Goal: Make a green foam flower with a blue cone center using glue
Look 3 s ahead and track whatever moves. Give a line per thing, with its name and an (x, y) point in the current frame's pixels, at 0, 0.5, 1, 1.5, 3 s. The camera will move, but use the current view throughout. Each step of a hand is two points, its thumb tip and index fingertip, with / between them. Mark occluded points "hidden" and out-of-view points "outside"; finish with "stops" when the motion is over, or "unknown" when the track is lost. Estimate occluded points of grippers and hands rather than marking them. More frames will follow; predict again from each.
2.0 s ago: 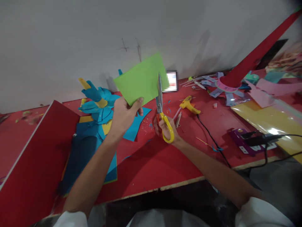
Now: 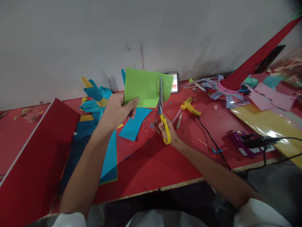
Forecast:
folded green foam sheet: (145, 88) (143, 89) (140, 86) (140, 89) (136, 94)
left hand: (141, 99)/(133, 113) (137, 97)/(130, 109) (133, 91)/(125, 102) (133, 94)/(124, 103) (132, 89)/(122, 99)
right hand: (159, 122)/(157, 123) (159, 122)/(155, 123) (157, 125)/(158, 125) (155, 124)/(158, 124) (154, 126)/(158, 125)

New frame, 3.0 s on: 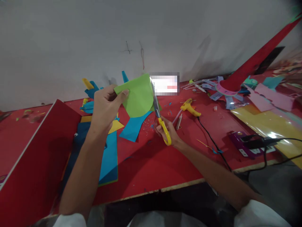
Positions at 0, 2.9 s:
folded green foam sheet: (137, 95) (127, 77)
left hand: (133, 90)/(123, 100) (135, 92)/(129, 88)

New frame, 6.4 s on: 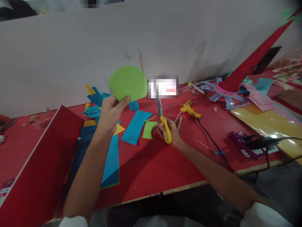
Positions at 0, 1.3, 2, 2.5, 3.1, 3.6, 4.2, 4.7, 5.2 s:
folded green foam sheet: (128, 83) (114, 77) (137, 87) (157, 120) (145, 115) (147, 114) (167, 118) (143, 101) (154, 116)
scissors with yellow and red handles: (161, 116) hidden (134, 151) stops
green foam offcut: (149, 130) (149, 130) (149, 130) (159, 122) (168, 115) (164, 121) (129, 126) (99, 130) (99, 130)
left hand: (131, 97)/(127, 104) (129, 93)/(125, 93) (142, 101)/(138, 100) (156, 124)/(155, 123) (149, 121)/(147, 122) (147, 120)/(147, 126) (160, 125)/(160, 125) (138, 107)/(141, 118) (145, 122)/(151, 115)

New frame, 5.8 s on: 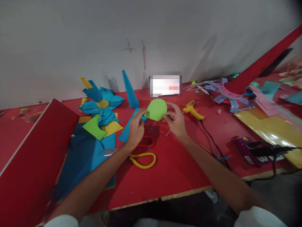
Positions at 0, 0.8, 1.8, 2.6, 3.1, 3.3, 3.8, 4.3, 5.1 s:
folded green foam sheet: (157, 109) (154, 112) (153, 124) (153, 116) (156, 114) (158, 111) (161, 112) (160, 114) (157, 112)
left hand: (141, 122)/(149, 113) (146, 115)/(147, 121) (147, 115)/(146, 112) (144, 113)/(143, 120) (149, 118)/(144, 118) (151, 119)/(148, 117) (160, 126)/(152, 110) (155, 118)/(152, 112) (145, 115)/(144, 111)
right hand: (162, 114)/(166, 104) (160, 116)/(163, 118) (165, 111)/(162, 119) (158, 119)/(159, 120) (159, 118)/(161, 119) (159, 117)/(161, 119) (156, 120)/(157, 118) (160, 117)/(161, 116) (170, 111)/(169, 111)

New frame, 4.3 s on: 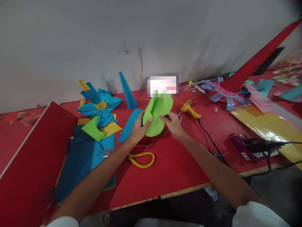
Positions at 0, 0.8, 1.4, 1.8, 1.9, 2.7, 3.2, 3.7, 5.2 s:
folded green foam sheet: (157, 114) (155, 112) (155, 113) (155, 115) (155, 115) (153, 116) (157, 117) (154, 124) (151, 113)
left hand: (152, 118)/(149, 112) (143, 115)/(142, 112) (140, 114)/(138, 114) (140, 114)/(137, 114) (140, 115)/(136, 114) (135, 112)/(138, 115) (150, 118)/(145, 110) (145, 119)/(143, 120) (151, 118)/(147, 120)
right hand: (157, 117)/(158, 116) (167, 111)/(166, 111) unknown

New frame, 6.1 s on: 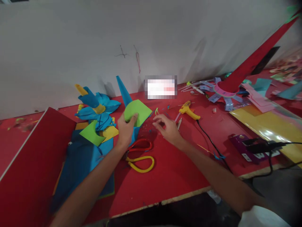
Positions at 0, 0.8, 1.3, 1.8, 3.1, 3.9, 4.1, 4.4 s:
folded green foam sheet: (137, 113) (121, 101) (86, 89) (99, 93) (123, 105) stops
scissors with yellow and red handles: (129, 155) (130, 154) (134, 134) hidden (150, 132) stops
left hand: (138, 114)/(135, 112) (121, 103)/(118, 100) (92, 93)/(84, 89) (102, 95)/(97, 92) (124, 106)/(117, 109) (124, 107)/(120, 104) stops
right hand: (152, 124)/(152, 123) (140, 153)/(134, 148) (142, 140)/(140, 133) unknown

